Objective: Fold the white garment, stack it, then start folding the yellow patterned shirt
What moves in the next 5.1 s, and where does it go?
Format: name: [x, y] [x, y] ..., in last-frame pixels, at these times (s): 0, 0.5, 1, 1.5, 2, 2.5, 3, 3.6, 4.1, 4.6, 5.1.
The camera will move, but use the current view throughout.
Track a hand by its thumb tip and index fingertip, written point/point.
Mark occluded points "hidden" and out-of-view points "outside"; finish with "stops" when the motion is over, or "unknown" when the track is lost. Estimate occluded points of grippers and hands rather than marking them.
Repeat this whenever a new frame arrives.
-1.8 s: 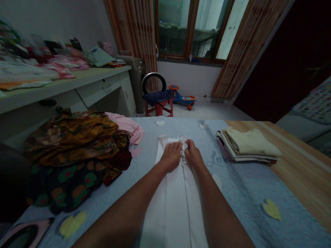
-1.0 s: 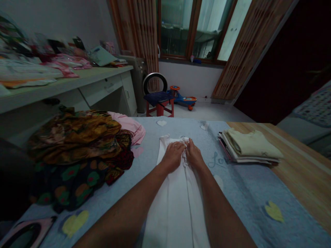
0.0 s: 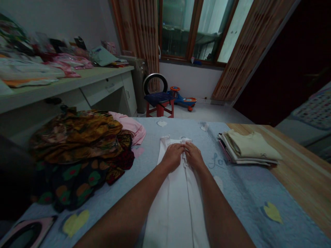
left hand: [181, 153]/[186, 151] [180, 154]/[184, 154] [181, 154]/[184, 154] [180, 154]/[186, 152] [181, 155]/[186, 153] [180, 155]/[186, 153] [180, 155]/[186, 153] [166, 142]/[172, 141] [165, 146]/[168, 142] stops
right hand: [186, 151]/[182, 145] [188, 149]/[183, 143] [186, 148]/[184, 142] [188, 147]/[188, 140] [192, 150]/[190, 143] [191, 158]/[189, 150] [191, 158]/[189, 153] [185, 156]/[180, 152] [169, 161]/[174, 159] [171, 161]/[172, 161] [170, 161]/[170, 158]

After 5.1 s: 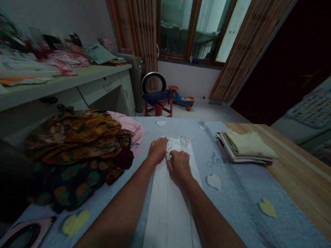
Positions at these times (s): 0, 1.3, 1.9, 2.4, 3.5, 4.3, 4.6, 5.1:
left hand: [165, 146]/[169, 140] [170, 148]/[171, 142] [169, 149]/[171, 141] [176, 152]/[173, 143] stops
right hand: [169, 160]/[169, 157] [170, 160]/[171, 161] [194, 155]/[187, 149] [188, 147]/[184, 144] [178, 149]/[179, 141] stops

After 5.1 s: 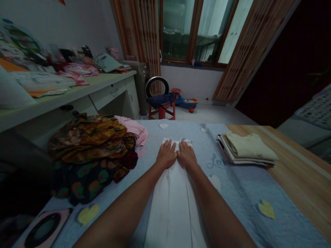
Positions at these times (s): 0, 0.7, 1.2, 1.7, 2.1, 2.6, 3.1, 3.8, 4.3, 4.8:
left hand: [176, 152]/[175, 143] [176, 152]/[175, 144] [170, 149]/[173, 145] [167, 150]/[172, 146] [172, 151]/[173, 144] [175, 154]/[174, 145] [176, 153]/[175, 144] [170, 151]/[172, 146] [173, 152]/[174, 144] [173, 152]/[174, 144]

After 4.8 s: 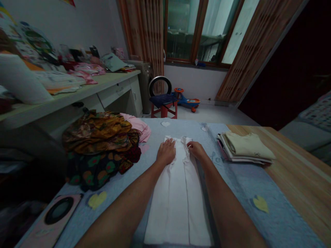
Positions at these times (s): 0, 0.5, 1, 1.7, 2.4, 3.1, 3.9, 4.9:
left hand: [175, 149]/[175, 141] [174, 149]/[175, 141] [175, 149]/[175, 142] [170, 147]/[172, 143] [174, 178]/[173, 165] [179, 192]/[178, 175] [174, 189]/[175, 175] [183, 192]/[190, 189]
right hand: [190, 149]/[186, 147] [183, 148]/[181, 142] [179, 148]/[182, 140] [183, 161]/[189, 151] [182, 177]/[183, 164] [182, 186]/[182, 172] [185, 198]/[182, 186] [197, 221]/[186, 215]

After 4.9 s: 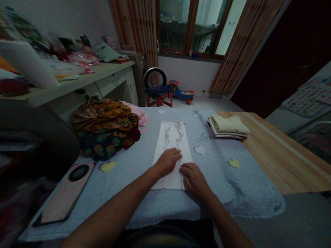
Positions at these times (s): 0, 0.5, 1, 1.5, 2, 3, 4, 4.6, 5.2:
left hand: [176, 160]/[182, 158] [176, 161]/[182, 161] [177, 159]/[182, 160] [183, 171]/[184, 159] [182, 168]/[184, 159] [166, 162]/[165, 162] [166, 162]/[170, 161] [161, 159]/[166, 156] [165, 164]/[169, 155]
right hand: [186, 175]/[178, 173] [184, 182]/[184, 180] [185, 184]/[185, 185] [186, 186]/[184, 189] [189, 184]/[187, 188] [169, 140]/[169, 140] [170, 138]/[169, 137] [166, 140]/[166, 140] [166, 140]/[166, 140]

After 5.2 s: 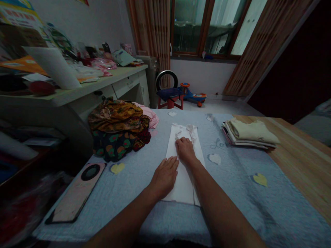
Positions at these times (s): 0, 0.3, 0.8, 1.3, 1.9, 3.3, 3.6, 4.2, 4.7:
white garment: [183, 162] [183, 161] [183, 163] [183, 163] [183, 163] [184, 162] [184, 162] [185, 162] [186, 155]
left hand: [175, 171]/[180, 161] [172, 180]/[178, 170] [172, 186]/[178, 184] [173, 191]/[177, 193] [173, 190]/[177, 191] [165, 201]/[172, 200] [169, 195]/[175, 197] [160, 190]/[171, 190] [171, 168]/[174, 168]
right hand: [177, 144]/[177, 144] [177, 144]/[177, 144] [176, 152]/[175, 148] [175, 162]/[174, 153] [176, 165]/[175, 154] [202, 205]/[198, 203] [203, 202]/[196, 200] [213, 198]/[204, 193] [208, 169]/[204, 172]

